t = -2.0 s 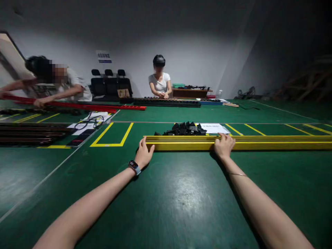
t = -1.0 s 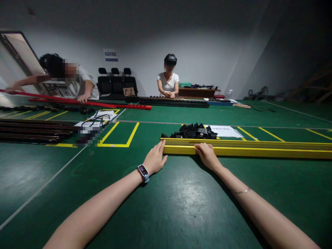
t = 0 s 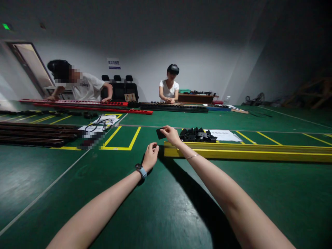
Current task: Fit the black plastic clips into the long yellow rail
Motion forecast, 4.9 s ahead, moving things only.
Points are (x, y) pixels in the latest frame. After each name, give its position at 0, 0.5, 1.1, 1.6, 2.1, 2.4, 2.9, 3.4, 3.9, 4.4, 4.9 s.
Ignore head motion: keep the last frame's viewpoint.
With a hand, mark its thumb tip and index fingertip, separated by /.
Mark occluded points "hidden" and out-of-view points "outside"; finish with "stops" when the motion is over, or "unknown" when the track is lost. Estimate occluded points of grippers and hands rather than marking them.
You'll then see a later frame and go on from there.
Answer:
black plastic clip: (161, 133) (165, 153) (162, 145) (162, 146) (159, 144) stops
left hand: (157, 146)/(158, 144) (164, 150)/(165, 148) (163, 141)/(163, 143) (161, 142)/(162, 143) stops
right hand: (162, 131)/(162, 131) (172, 157)/(173, 154) (175, 170)/(178, 169) (175, 170)/(178, 169) (175, 170)/(174, 166) stops

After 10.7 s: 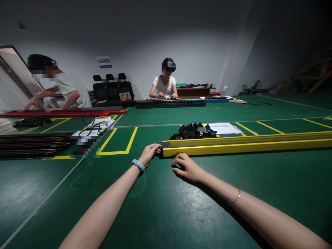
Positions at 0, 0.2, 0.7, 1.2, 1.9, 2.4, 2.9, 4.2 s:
black plastic clip: (166, 145) (166, 144) (170, 146) (169, 151) stops
black plastic clip: hidden hidden hidden hidden hidden hidden (178, 138) (169, 153)
left hand: (161, 145)/(162, 147) (161, 145)/(162, 147) (163, 147)/(164, 148) (168, 152)/(167, 153) (168, 152)/(168, 154) (164, 154)/(165, 156) (164, 154)/(165, 155) (170, 163)/(166, 152)
right hand: (175, 170)/(173, 166) (175, 169)/(172, 165) (176, 171)/(173, 167) (185, 153)/(183, 144) (185, 153)/(189, 152) (182, 154)/(186, 153) (181, 136)/(178, 132) (168, 161)/(170, 143)

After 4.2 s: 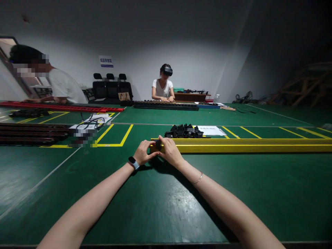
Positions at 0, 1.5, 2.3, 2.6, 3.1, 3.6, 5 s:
black plastic clip: (157, 140) (157, 140) (157, 140) (157, 140) (159, 140) hidden (167, 142)
black plastic clip: (158, 145) (147, 143) (149, 143) (149, 143) (153, 142) (156, 142) (159, 142)
left hand: (158, 153)/(156, 144) (148, 139)/(149, 141) (148, 140)/(150, 144) (148, 139)/(148, 143) (149, 141)/(149, 145) (151, 142)/(151, 146) (154, 144)/(155, 146)
right hand: (157, 151)/(159, 136) (162, 151)/(161, 143) (161, 153)/(158, 144) (161, 153)/(158, 144) (165, 148)/(166, 138) (163, 150)/(161, 141) (166, 138)/(168, 134)

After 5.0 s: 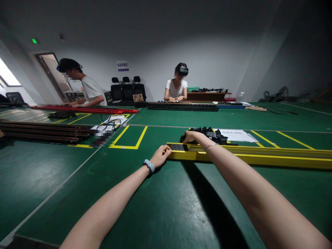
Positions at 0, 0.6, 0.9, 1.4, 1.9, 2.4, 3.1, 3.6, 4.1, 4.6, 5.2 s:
black plastic clip: (183, 147) (183, 147) (183, 147) hidden hidden hidden hidden hidden hidden hidden (193, 148)
black plastic clip: (175, 147) (175, 147) (175, 147) (175, 147) (175, 147) (175, 147) (175, 147) (175, 147) (178, 147) (182, 148) (181, 148)
black plastic clip: (183, 138) (185, 149) (180, 156) (177, 152) (162, 145) (163, 148) (163, 148) (166, 148) (171, 147) (174, 147) (174, 147)
left hand: (171, 150)/(171, 152) (170, 150)/(172, 153) (171, 150)/(173, 152) (176, 156)/(177, 150) (161, 143)/(159, 143) (162, 144)/(161, 146) (161, 145)/(161, 148) (163, 145)/(162, 146) (169, 147)/(165, 149) (173, 152)/(167, 154) (173, 152)/(167, 154)
right hand: (182, 143)/(184, 139) (186, 146)/(188, 144) (179, 156)/(180, 153) (181, 155)/(180, 147) (182, 156)/(180, 149) (181, 158)/(180, 149) (182, 159)/(180, 149) (182, 159)/(180, 149) (182, 157)/(183, 147) (189, 163)/(185, 150) (191, 161)/(187, 151)

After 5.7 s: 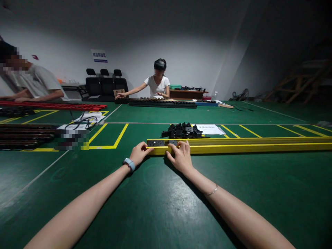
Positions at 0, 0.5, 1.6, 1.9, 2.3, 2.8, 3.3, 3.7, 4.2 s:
black plastic clip: (173, 142) (177, 143) (183, 143) stops
black plastic clip: (160, 143) (160, 143) (160, 143) (160, 143) (165, 143) (170, 143) (175, 142) stops
left hand: (153, 148)/(147, 151) (153, 149)/(147, 151) (153, 148)/(147, 150) (153, 148)/(147, 150) (153, 148)/(147, 150) (153, 148)/(147, 151) (153, 148)/(147, 149) (153, 148)/(150, 147) (153, 148)/(153, 148)
right hand: (168, 152)/(169, 145) (171, 150)/(173, 145) (160, 155)/(161, 145) (161, 152)/(162, 145) (163, 156)/(162, 144) (166, 154)/(166, 145) (169, 153)/(171, 144) (167, 154)/(168, 142) (165, 156)/(163, 143)

